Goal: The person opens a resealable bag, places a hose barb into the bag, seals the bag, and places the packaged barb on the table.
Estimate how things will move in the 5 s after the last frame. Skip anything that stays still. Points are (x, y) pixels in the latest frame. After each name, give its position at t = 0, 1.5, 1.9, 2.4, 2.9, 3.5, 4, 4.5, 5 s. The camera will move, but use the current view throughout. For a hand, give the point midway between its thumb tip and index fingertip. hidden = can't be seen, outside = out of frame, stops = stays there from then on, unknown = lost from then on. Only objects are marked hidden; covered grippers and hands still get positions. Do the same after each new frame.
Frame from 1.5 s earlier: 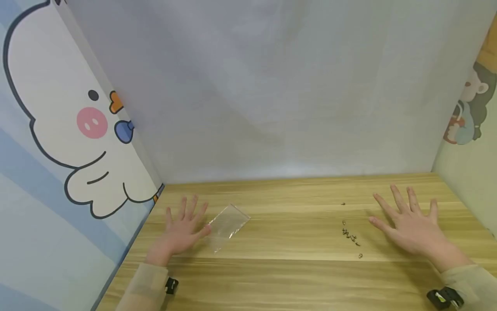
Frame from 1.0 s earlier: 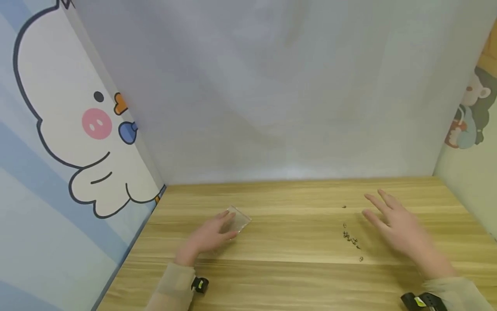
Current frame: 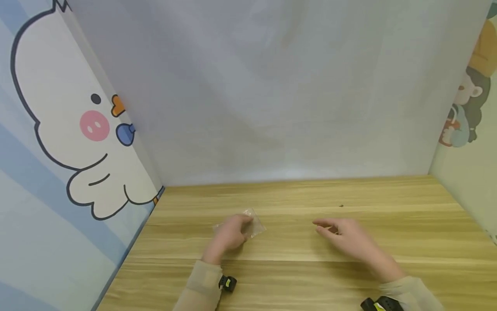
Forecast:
small clear resealable bag: (244, 225) (283, 240) stops
left hand: (246, 223) (284, 237) (283, 241) (287, 237) stops
right hand: (307, 220) (295, 240) (293, 243) (291, 237) (292, 239) stops

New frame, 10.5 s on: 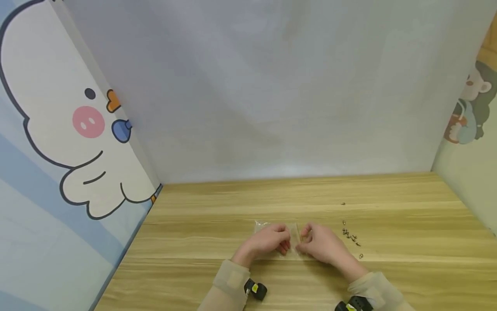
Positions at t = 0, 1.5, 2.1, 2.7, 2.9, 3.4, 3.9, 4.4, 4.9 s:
left hand: (284, 234) (281, 244) (282, 247) (281, 247) (282, 246) (281, 242) (285, 239) stops
right hand: (294, 238) (290, 238) (286, 239) stops

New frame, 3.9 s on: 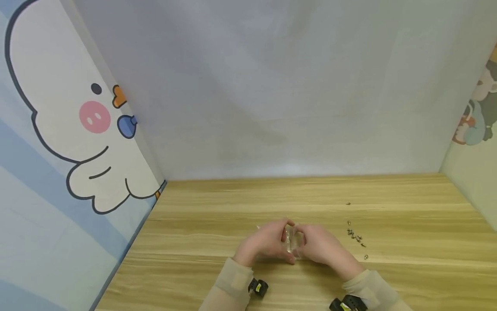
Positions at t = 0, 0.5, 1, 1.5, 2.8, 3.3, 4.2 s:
right hand: (289, 238) (288, 237) (287, 238) (285, 239) (302, 232) (337, 231) (345, 240)

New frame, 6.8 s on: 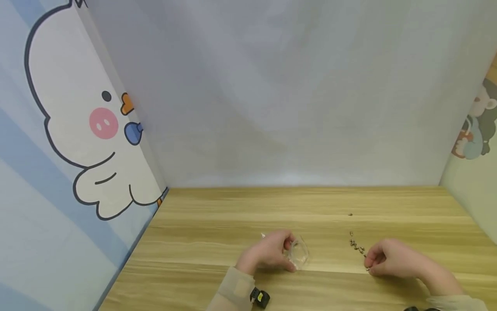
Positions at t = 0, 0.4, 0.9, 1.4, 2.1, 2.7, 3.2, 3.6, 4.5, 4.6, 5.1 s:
tiny metal hose barb: (367, 269) (347, 264) (309, 249) (300, 246) (296, 246) stops
right hand: (360, 263) (340, 260) (303, 245) (296, 242) (304, 240) (350, 246) (356, 250) (356, 251) (356, 254) (356, 255) (346, 253)

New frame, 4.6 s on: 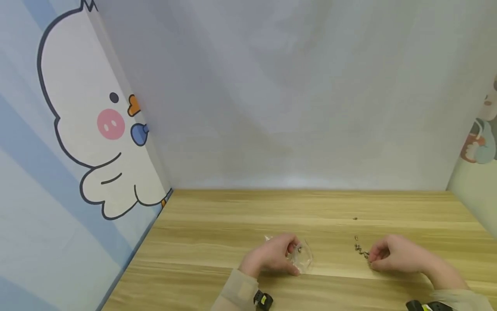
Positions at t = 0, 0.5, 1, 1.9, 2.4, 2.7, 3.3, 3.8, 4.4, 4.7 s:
tiny metal hose barb: (369, 261) (360, 261) (336, 259) (305, 253) (304, 248) stops
right hand: (361, 259) (351, 257) (328, 255) (301, 248) (299, 244) (300, 243) (302, 242) (307, 240) (323, 239) (334, 241)

